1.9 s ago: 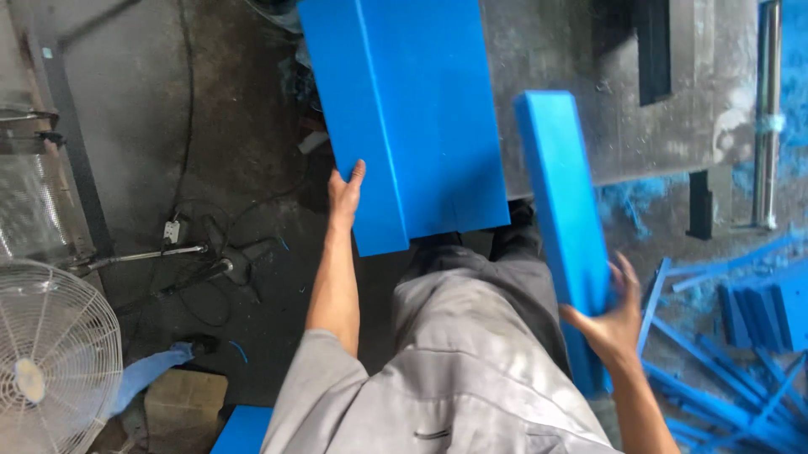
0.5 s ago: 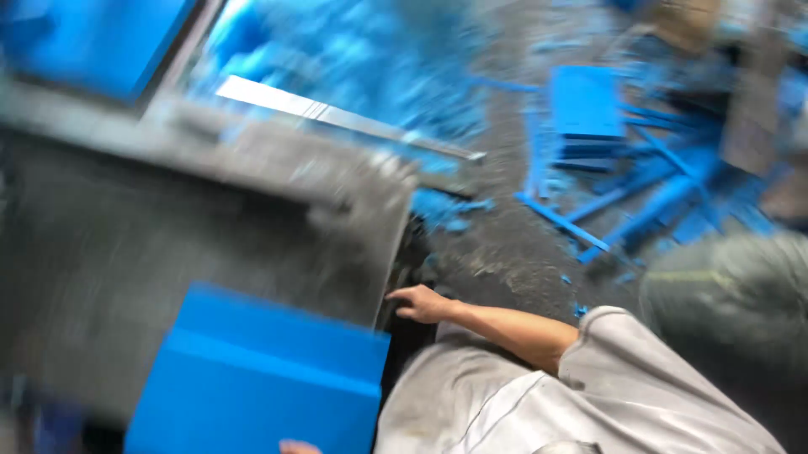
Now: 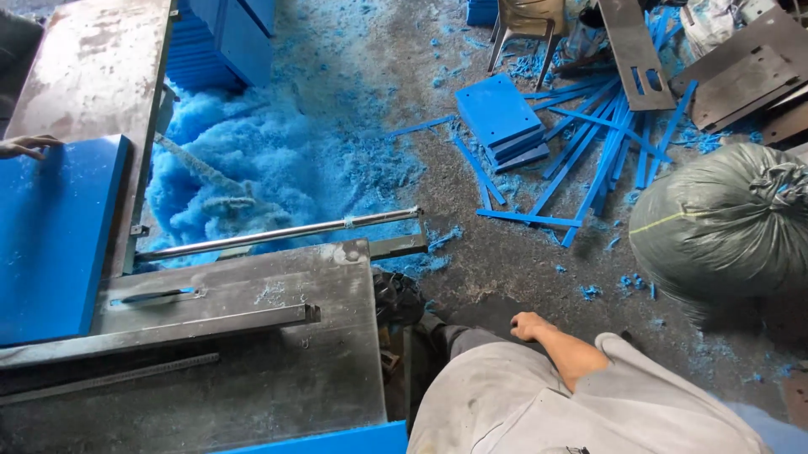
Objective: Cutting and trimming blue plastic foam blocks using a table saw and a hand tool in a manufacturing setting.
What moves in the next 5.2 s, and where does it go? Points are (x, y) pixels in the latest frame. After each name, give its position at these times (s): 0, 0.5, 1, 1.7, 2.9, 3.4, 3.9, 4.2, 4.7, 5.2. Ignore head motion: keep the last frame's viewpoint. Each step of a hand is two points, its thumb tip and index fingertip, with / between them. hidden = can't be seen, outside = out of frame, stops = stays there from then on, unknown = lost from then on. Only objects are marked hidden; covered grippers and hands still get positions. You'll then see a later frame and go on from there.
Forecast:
right hand: (511, 330)/(510, 320) (456, 301)/(450, 292) (469, 295)/(462, 287) (472, 295)/(467, 285) (479, 308)/(474, 296) stops

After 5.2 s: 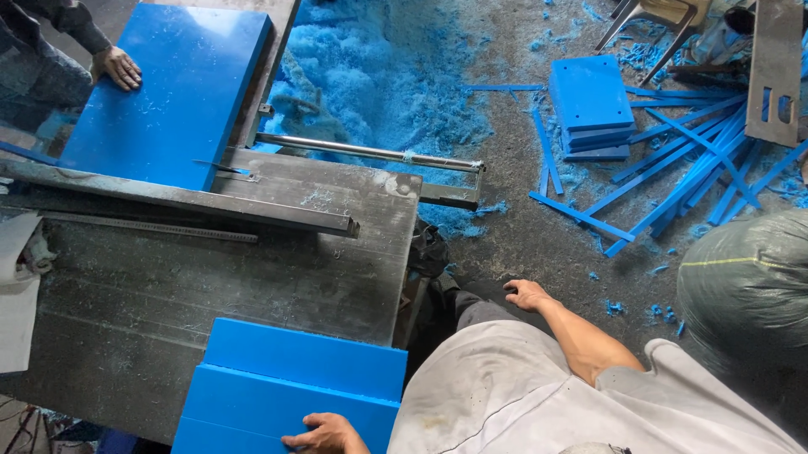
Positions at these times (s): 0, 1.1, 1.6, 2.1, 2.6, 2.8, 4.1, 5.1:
blue plastic bar: hidden hidden hidden hidden (207, 198) (207, 198) (263, 212) (416, 264)
right hand: (506, 297)/(504, 286) (507, 296)/(503, 285) (491, 282)/(486, 271) (427, 232)/(420, 227) (355, 222)/(351, 221) (315, 214)/(312, 217) (344, 232)/(325, 231) (465, 280)/(447, 225)

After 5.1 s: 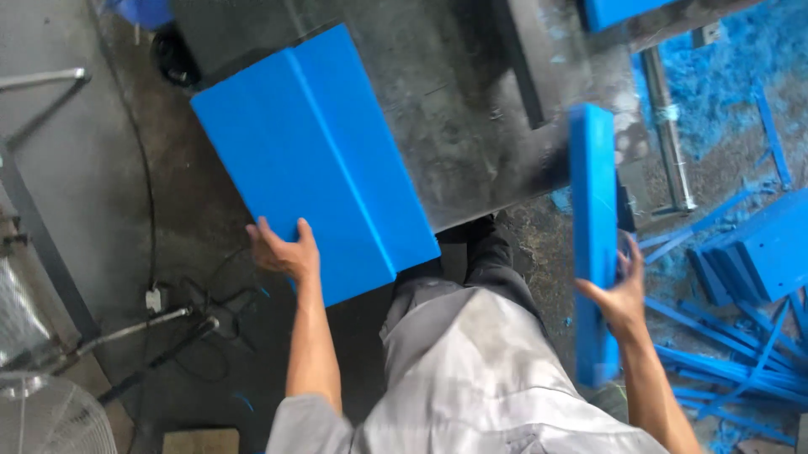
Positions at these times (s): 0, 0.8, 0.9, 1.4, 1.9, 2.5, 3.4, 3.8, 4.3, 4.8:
blue plastic bar: (593, 242) (368, 165) (365, 158) (381, 151) stops
left hand: (297, 220)/(256, 218) (311, 225)/(279, 210) (311, 225)/(280, 210) (312, 222)/(275, 208) (341, 209)/(306, 196) (378, 173)/(345, 176) stops
right hand: (576, 282)/(631, 231) (382, 208)/(399, 154) (383, 209)/(387, 158) (427, 214)/(436, 187) (624, 212)/(625, 207) (654, 109)/(653, 111) (658, 110)/(649, 125) stops

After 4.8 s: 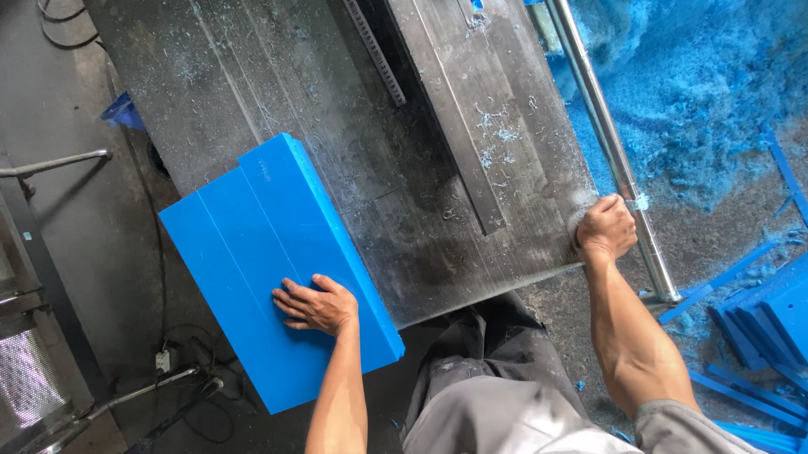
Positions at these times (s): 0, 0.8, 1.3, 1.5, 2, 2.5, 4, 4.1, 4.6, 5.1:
blue plastic bar: hidden hidden hidden hidden hidden hidden (479, 76) (479, 76) (490, 87) (494, 108)
right hand: (612, 196)/(606, 207) (613, 198)/(607, 208) (615, 193)/(611, 205) (615, 195)/(611, 206) (614, 197)/(608, 208) (614, 194)/(607, 206) (627, 191)/(627, 193) (627, 194)/(628, 193) (485, 81)/(483, 62) (496, 147)/(484, 121)

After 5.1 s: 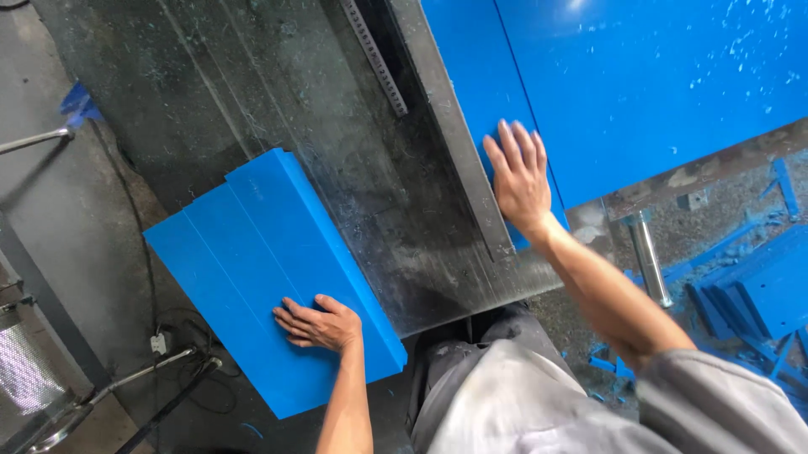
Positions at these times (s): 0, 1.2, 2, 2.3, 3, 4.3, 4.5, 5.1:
blue plastic bar: (496, 113) (543, 353) (250, 291) (252, 287) (244, 285) (226, 306) stops
left hand: (320, 295)/(285, 300) (262, 304)/(222, 308) (203, 304)/(222, 271) (213, 300)/(228, 272) (212, 301)/(234, 273) (310, 266)/(278, 262) stops
right hand: (501, 164)/(489, 138) (524, 418)/(575, 372) (260, 345)/(247, 315) (263, 345)/(244, 316) (269, 344)/(245, 314) (544, 231)/(552, 244) (545, 236)/(559, 251) (545, 237)/(560, 253)

